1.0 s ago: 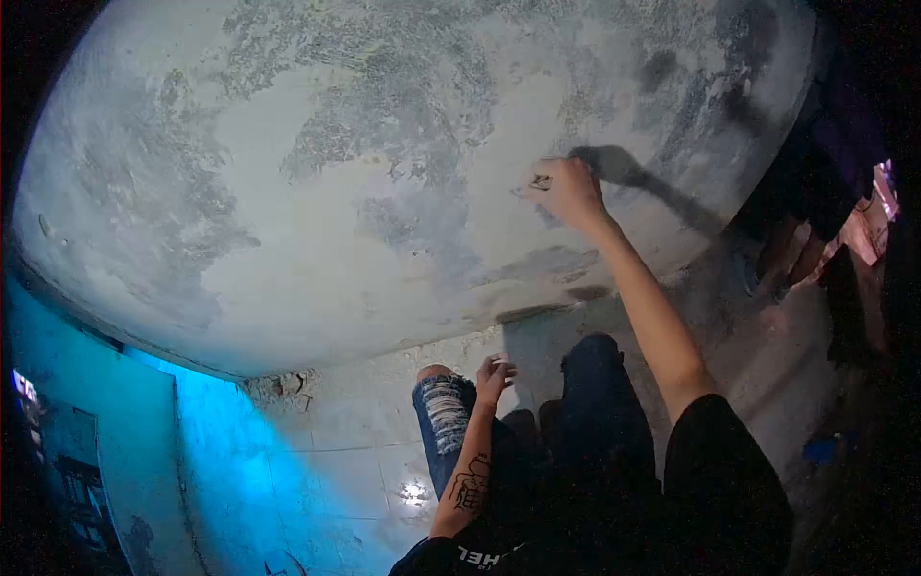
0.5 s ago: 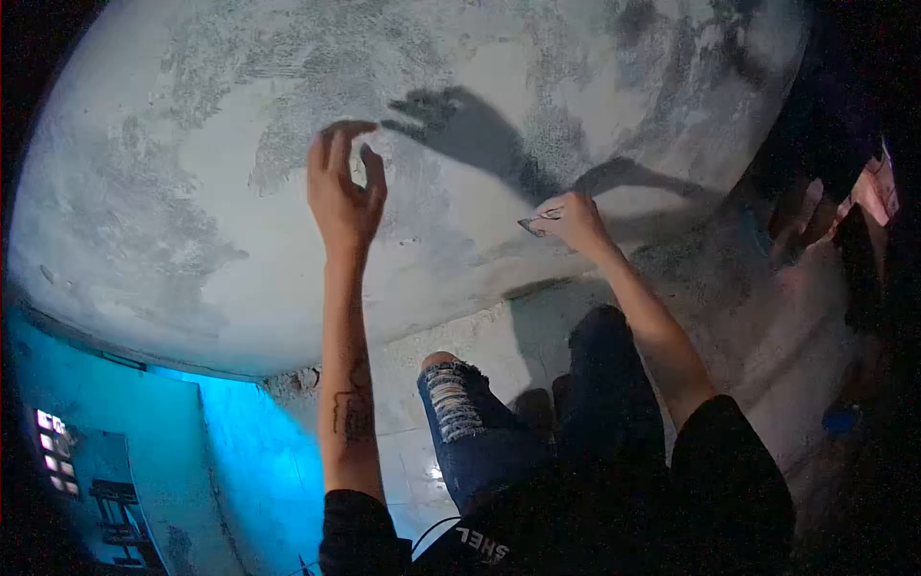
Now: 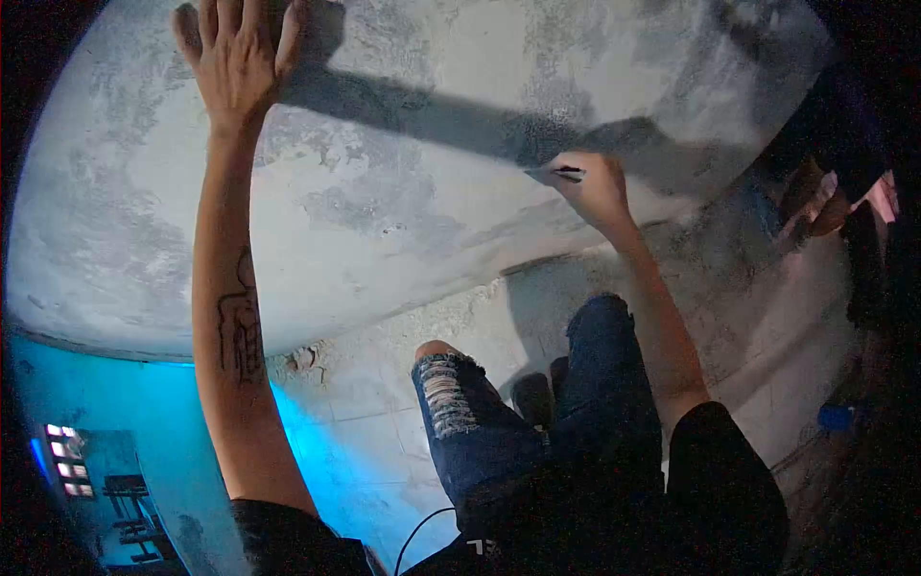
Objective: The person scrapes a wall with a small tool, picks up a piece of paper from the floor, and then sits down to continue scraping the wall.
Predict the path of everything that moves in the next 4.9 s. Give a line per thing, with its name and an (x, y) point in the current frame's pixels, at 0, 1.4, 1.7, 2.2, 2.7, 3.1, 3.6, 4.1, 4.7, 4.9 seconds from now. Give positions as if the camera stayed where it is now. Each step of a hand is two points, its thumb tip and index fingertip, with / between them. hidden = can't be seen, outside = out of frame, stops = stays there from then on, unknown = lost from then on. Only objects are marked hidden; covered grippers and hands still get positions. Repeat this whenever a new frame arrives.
small folded piece of sandpaper: (553, 173) (562, 161) (492, 183) (526, 168) (556, 166) (534, 166) (549, 162) (585, 157) (579, 161) (518, 164)
left hand: outside (336, 2)/outside stops
right hand: (546, 177)/(549, 171) (547, 164)/(551, 157) (497, 186)/(502, 182) (523, 169)/(527, 165) (543, 169)/(550, 162) (528, 165)/(536, 162) (538, 165)/(547, 162) (563, 154)/(572, 152) (548, 160)/(556, 159) (514, 166)/(527, 163)

